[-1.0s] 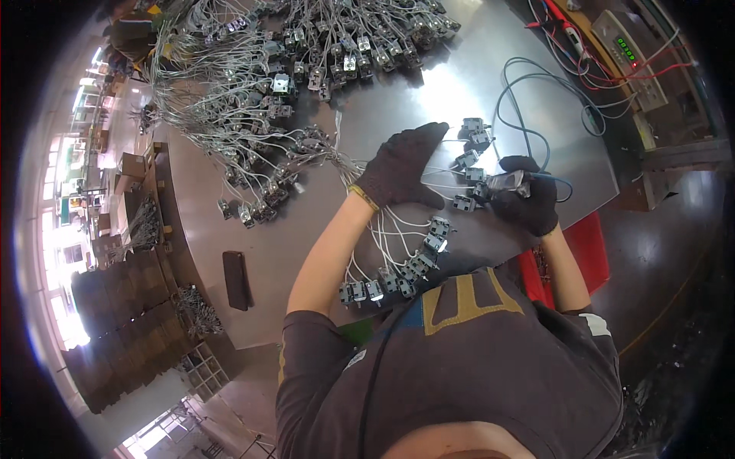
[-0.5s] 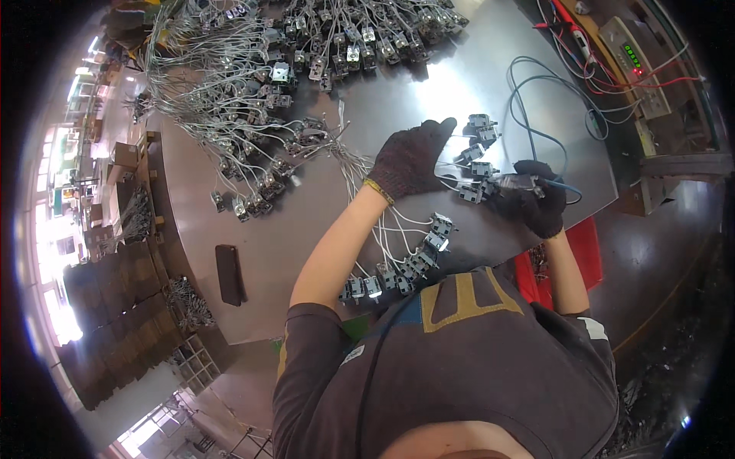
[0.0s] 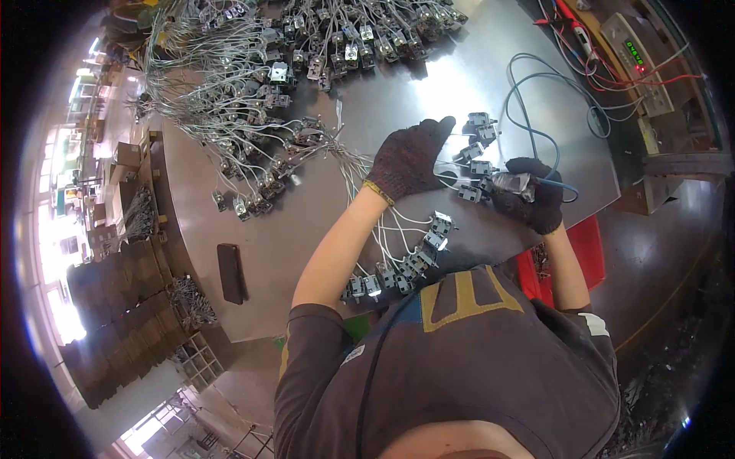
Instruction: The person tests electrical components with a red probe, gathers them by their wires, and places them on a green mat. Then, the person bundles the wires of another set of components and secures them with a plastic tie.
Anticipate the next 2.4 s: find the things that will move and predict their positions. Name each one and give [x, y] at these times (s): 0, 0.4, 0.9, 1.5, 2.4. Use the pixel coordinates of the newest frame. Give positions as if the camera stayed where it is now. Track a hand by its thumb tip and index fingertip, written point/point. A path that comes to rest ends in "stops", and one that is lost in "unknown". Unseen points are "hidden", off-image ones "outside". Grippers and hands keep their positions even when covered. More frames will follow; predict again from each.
test probe with blue cable: [513, 184] [520, 187] [515, 186] [516, 180] [485, 174]
right hand: [497, 199]/[509, 168] [508, 200]/[518, 174] [498, 202]/[513, 172] [504, 199]/[516, 159] [471, 190]/[475, 162]

